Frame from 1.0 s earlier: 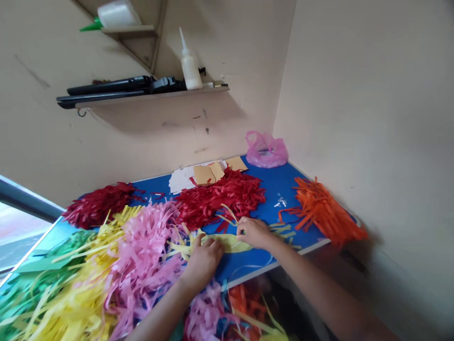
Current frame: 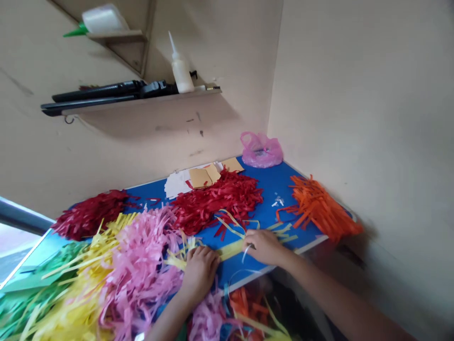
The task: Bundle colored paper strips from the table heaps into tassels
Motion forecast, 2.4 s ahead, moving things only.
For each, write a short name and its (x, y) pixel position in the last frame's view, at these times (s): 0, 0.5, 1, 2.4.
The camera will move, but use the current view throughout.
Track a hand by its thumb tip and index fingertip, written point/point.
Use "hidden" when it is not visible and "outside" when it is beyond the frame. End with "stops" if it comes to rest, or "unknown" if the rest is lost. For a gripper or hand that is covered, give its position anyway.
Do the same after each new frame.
thin white ribbon: (245, 254) (239, 247) (240, 262) (240, 258)

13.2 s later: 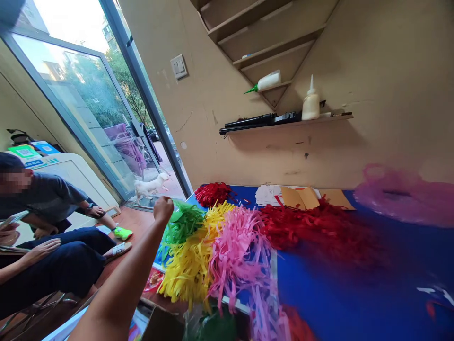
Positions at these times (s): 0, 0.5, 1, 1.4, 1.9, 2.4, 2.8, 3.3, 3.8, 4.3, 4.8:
green fringed paper sheet: (177, 210) (199, 169) (300, 245) (326, 288) (307, 280) (320, 276) (320, 283) (310, 280) (308, 283) (307, 282) (306, 280)
left hand: (175, 198)/(171, 196) (193, 162)/(193, 156) (281, 257)/(293, 249) (306, 296)/(324, 293) (279, 276)/(285, 254) (293, 271)/(307, 267) (311, 301)/(315, 293) (296, 288)/(301, 295) (292, 271)/(289, 276) (291, 270)/(287, 274) (289, 268)/(285, 273)

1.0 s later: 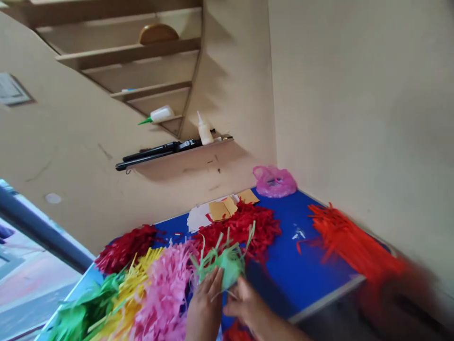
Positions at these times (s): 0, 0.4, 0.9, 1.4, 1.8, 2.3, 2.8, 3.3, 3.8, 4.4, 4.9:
green fringed paper sheet: (227, 264) (258, 289) (242, 295) (251, 282) (254, 288) (246, 293) (247, 296) (246, 296) (245, 295) (251, 287) (246, 289)
thin white ribbon: hidden hidden hidden hidden (330, 340) outside outside outside outside (317, 333) (315, 329)
left hand: (215, 290)/(224, 272) (247, 314)/(259, 295) (219, 315)/(220, 282) (230, 296)/(241, 281) (251, 315)/(254, 302) (237, 313)/(244, 316) (232, 297)/(232, 304) (232, 295)/(230, 302) (230, 294)/(229, 303) (240, 305)/(243, 304) (236, 301)/(241, 299)
right hand: (225, 310)/(222, 276) (280, 322)/(275, 306) (268, 289)/(254, 283) (253, 319)/(247, 302) (315, 283)/(309, 283) (261, 296)/(260, 305) (256, 283)/(261, 285) (255, 281)/(260, 284) (255, 281)/(260, 282) (264, 282)/(257, 271) (254, 297)/(250, 289)

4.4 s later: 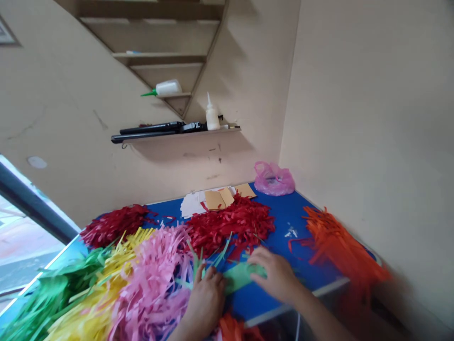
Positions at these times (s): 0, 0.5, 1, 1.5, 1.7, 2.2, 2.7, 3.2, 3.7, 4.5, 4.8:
green fringed paper sheet: (238, 276) (233, 277) (231, 275) (227, 279) (227, 277) (228, 276) (226, 270) (229, 277) (229, 278) (223, 276) (230, 280)
thin white ribbon: (298, 324) (296, 319) (293, 315) (290, 314) (291, 319) (289, 315) (286, 322) (292, 328) (291, 324) (287, 330) (291, 320)
left hand: (225, 291)/(229, 290) (222, 287)/(227, 285) (217, 280)/(221, 288) (216, 292)/(218, 295) (213, 282)/(215, 290) (214, 275)/(213, 280) (221, 279)/(221, 276) (216, 287)/(220, 288) (215, 280)/(215, 285) (227, 289)/(223, 284) (214, 284)/(218, 289)
right hand: (252, 273)/(246, 262) (240, 285)/(237, 277) (242, 271)/(242, 272) (242, 275)/(242, 281) (239, 269)/(242, 273) (239, 266)/(242, 266) (235, 268)/(238, 271) (242, 273)/(243, 276) (241, 270)/(242, 270) (231, 279)/(231, 278) (242, 273)/(242, 276)

